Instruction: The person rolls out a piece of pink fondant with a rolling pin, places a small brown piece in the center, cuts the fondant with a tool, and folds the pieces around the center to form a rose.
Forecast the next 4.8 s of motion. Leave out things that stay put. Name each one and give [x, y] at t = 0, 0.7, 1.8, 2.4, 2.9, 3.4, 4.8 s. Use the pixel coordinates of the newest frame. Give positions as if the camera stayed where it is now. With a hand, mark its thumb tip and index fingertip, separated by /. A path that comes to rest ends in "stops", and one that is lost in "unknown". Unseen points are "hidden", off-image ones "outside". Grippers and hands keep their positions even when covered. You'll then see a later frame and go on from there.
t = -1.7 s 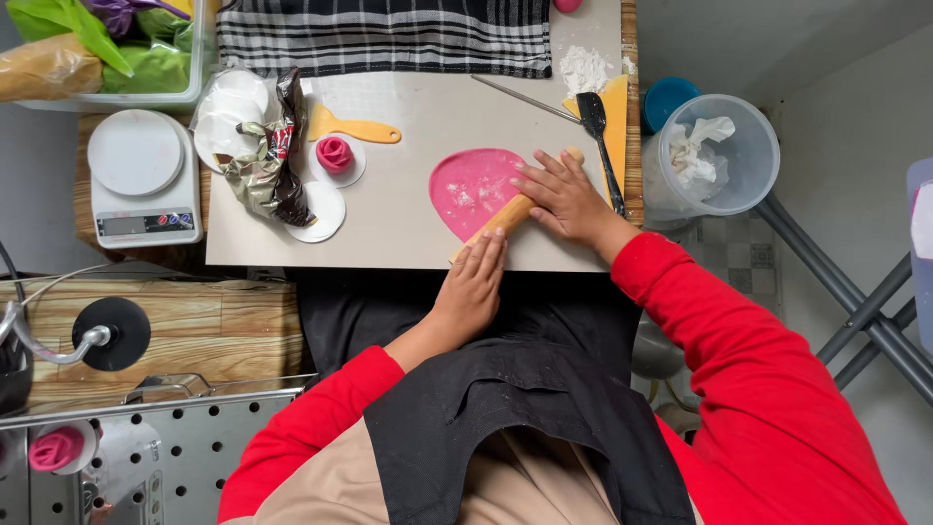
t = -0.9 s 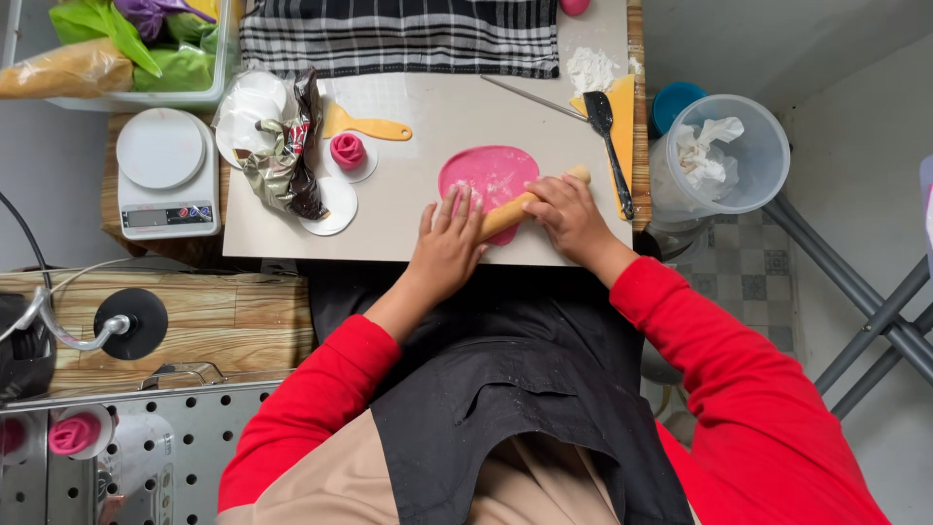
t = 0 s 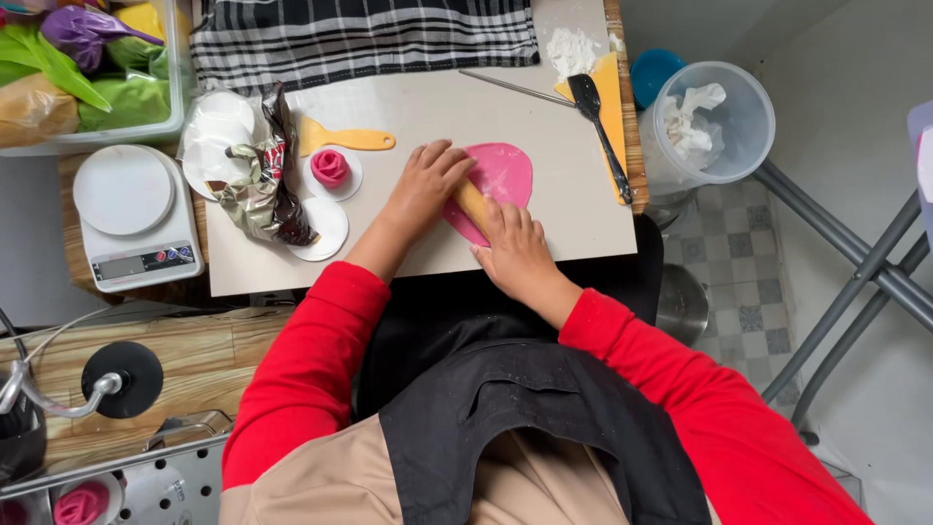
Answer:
wooden rolling pin: [472, 203] [443, 224] [449, 123] [473, 155] [504, 160] [516, 144] [432, 83]
pink fondant rose: [329, 168] [329, 168] [329, 168] [329, 168] [329, 168] [329, 168] [361, 202]
white paper disc: [332, 175] [332, 175] [332, 175] [332, 175] [332, 175] [332, 175] [375, 234]
left hand: [459, 178]/[471, 163] [410, 206]/[426, 193] [416, 135]/[397, 104] [422, 145]/[410, 114] [409, 176]/[400, 146] [357, 238]/[335, 213] [309, 239]/[304, 223]
right hand: [474, 248]/[488, 194] [461, 262]/[448, 226] [469, 140]/[475, 115] [457, 156]/[455, 110] [480, 135]/[482, 102] [490, 144]/[486, 93] [361, 234]/[305, 155]

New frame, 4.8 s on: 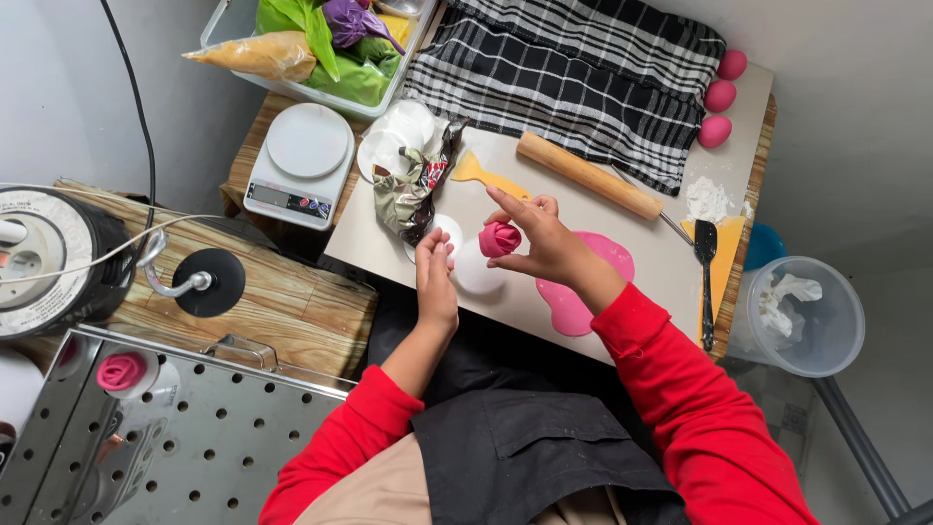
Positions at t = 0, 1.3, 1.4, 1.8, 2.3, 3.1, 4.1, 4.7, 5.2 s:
pink fondant rose: [499, 239] [546, 265] [532, 265] [523, 263] [514, 262] [539, 309] [565, 295] [536, 201] [509, 132]
white paper disc: [480, 267] [477, 325] [479, 326] [489, 329] [456, 297] [528, 311] [560, 295] [530, 204] [501, 130]
left hand: [439, 248]/[437, 232] [467, 308]/[468, 310] [467, 317]/[466, 317] [486, 334]/[478, 331] [454, 294]/[450, 284] [517, 299]/[530, 291] [549, 282]/[559, 271] [513, 187]/[517, 178] [480, 129]/[476, 113]
right hand: [491, 266]/[491, 188] [530, 290]/[547, 216] [523, 287]/[527, 220] [523, 289]/[551, 215] [507, 281]/[530, 223] [538, 334]/[573, 260] [596, 300]/[594, 295] [569, 207]/[566, 208] [526, 112]/[526, 119]

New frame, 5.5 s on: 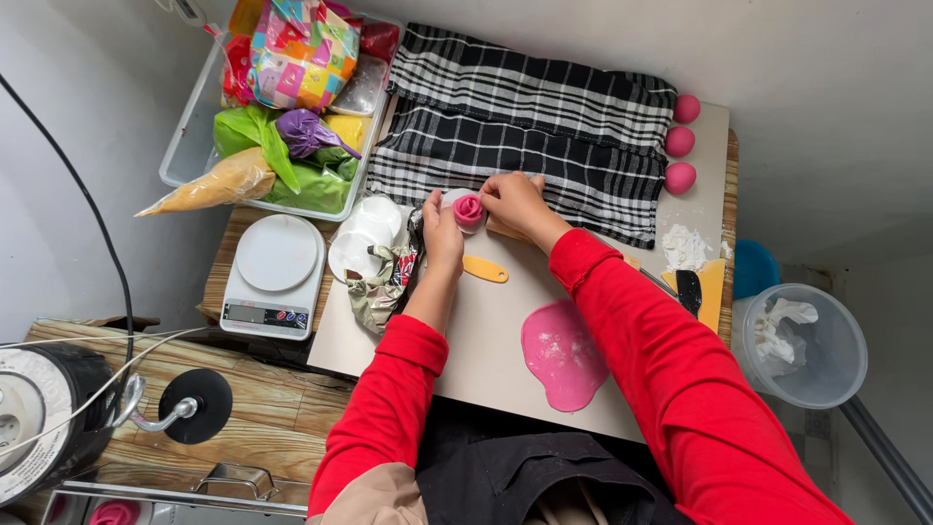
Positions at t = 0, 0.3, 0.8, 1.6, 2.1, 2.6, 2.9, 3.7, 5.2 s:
wooden rolling pin: [551, 244] [551, 244] [562, 252] [576, 292] [584, 262] stops
crumpled chocolate filling pouch: [389, 280] [389, 280] [389, 280] [389, 280] [389, 280] [389, 280] [397, 262] [671, 404] [647, 392]
left hand: [445, 206]/[436, 191] [471, 231]/[438, 198] [546, 309]/[542, 266] [556, 293]/[561, 262] [546, 340]/[552, 309] [493, 330]/[500, 314] [421, 298]/[383, 255] [654, 429]/[659, 390] [506, 324]/[516, 316]
right hand: [479, 197]/[482, 204] [487, 202]/[488, 208] [579, 274]/[580, 246] [595, 320]/[610, 293] [590, 283]/[613, 262] [582, 346]/[582, 336] [584, 345]/[584, 339] [679, 388]/[703, 355] [581, 366]/[604, 359]

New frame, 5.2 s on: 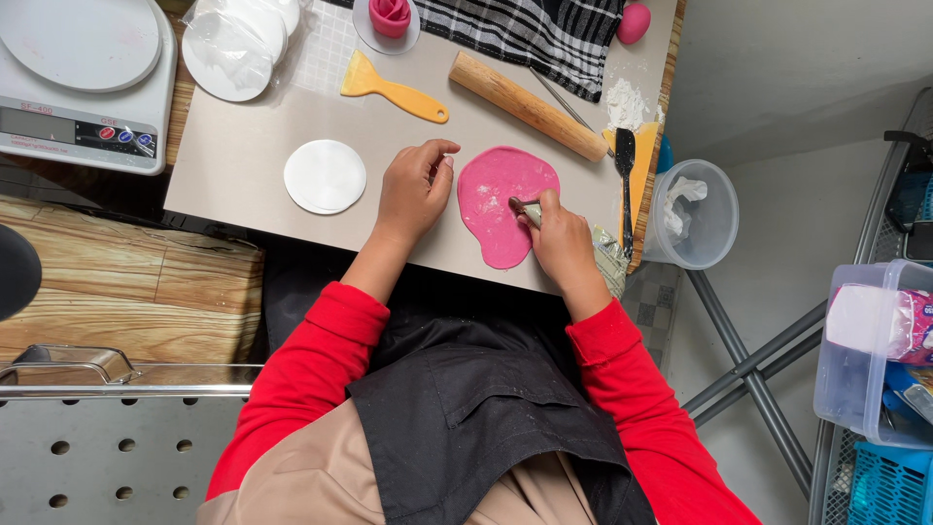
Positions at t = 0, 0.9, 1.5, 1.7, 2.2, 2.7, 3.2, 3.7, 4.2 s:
crumpled chocolate filling pouch: [580, 245] [582, 242] [584, 238] [582, 238] [595, 228] [634, 261] [616, 270] [276, 30] [301, 62]
left hand: [445, 158]/[456, 150] [446, 159]/[458, 151] [447, 158]/[458, 151] [448, 159]/[459, 151] [450, 159]/[461, 152] [458, 170]/[470, 159] [613, 296]/[610, 249] [291, 24]/[238, 0] [289, 55]/[265, 49]
right hand: [518, 219]/[542, 211] [522, 214]/[542, 209] [525, 216]/[539, 210] [529, 217]/[540, 212] [549, 214]/[571, 201] [613, 223]/[664, 205] [593, 241]/[648, 153] [571, 207]/[632, 161] [561, 211]/[600, 180]

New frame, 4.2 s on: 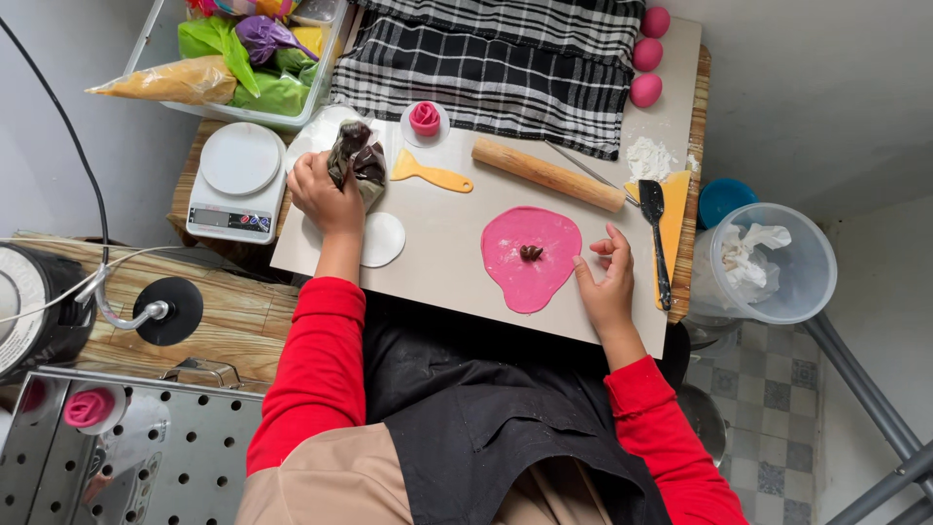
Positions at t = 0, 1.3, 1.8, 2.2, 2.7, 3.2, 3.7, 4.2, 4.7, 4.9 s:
crumpled chocolate filling pouch: [354, 163] [354, 172] [353, 185] stops
small yellow scraper with handle: [430, 174] [430, 174] [432, 177] [450, 200] [548, 258] [594, 293] [595, 278] [597, 286] [592, 290] [591, 290]
left hand: [349, 161]/[333, 159] [362, 174]/[319, 162] [438, 209]/[439, 172] [464, 206]/[448, 196] [548, 247]/[538, 248] [535, 275]/[534, 259] [515, 254]/[520, 253] [522, 259]/[517, 267] [504, 276]/[498, 280] [496, 277]/[486, 278]
right hand: [575, 259]/[609, 228] [573, 262]/[592, 237] [594, 252]/[601, 241] [593, 253]/[598, 243] [568, 283]/[582, 231] [614, 298]/[591, 290] [568, 260]/[559, 244] [589, 280]/[585, 275] [598, 290]/[594, 284] [598, 291]/[594, 283]

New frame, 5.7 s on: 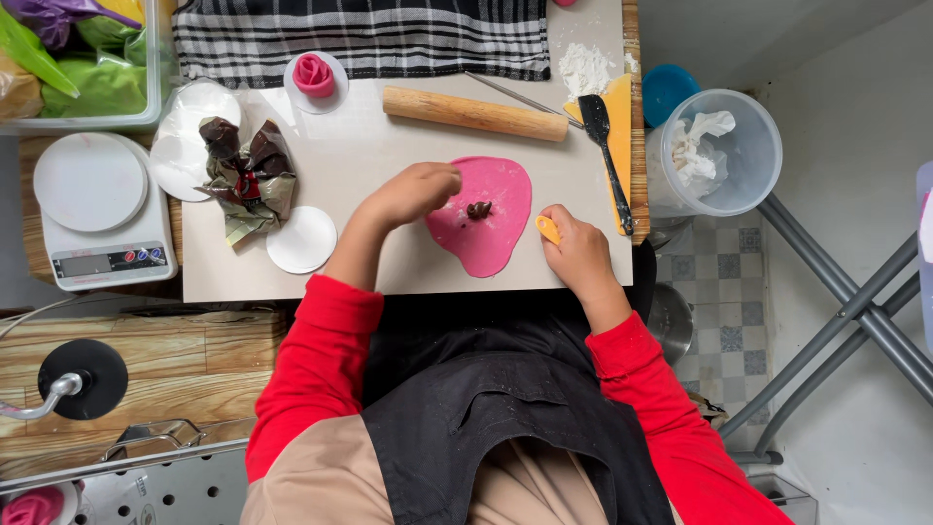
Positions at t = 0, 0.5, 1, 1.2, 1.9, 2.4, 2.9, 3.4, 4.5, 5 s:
small yellow scraper with handle: [551, 230] [550, 231] [551, 233] [551, 233] [570, 227] [488, 235] [479, 235] [476, 235] [466, 250] [478, 265]
left hand: [458, 182]/[449, 197] [447, 199]/[440, 198] [434, 178]/[426, 189] [439, 180]/[428, 189] [417, 159]/[400, 178] [398, 161]/[394, 164] stops
right hand: [545, 228]/[544, 224] [545, 230]/[546, 224] [550, 232]/[547, 226] [548, 233]/[547, 227] [578, 202]/[550, 210] [519, 224]/[510, 225] [501, 230]/[498, 232] [491, 220]/[490, 227] [474, 239]/[476, 245] [492, 264]/[489, 261]

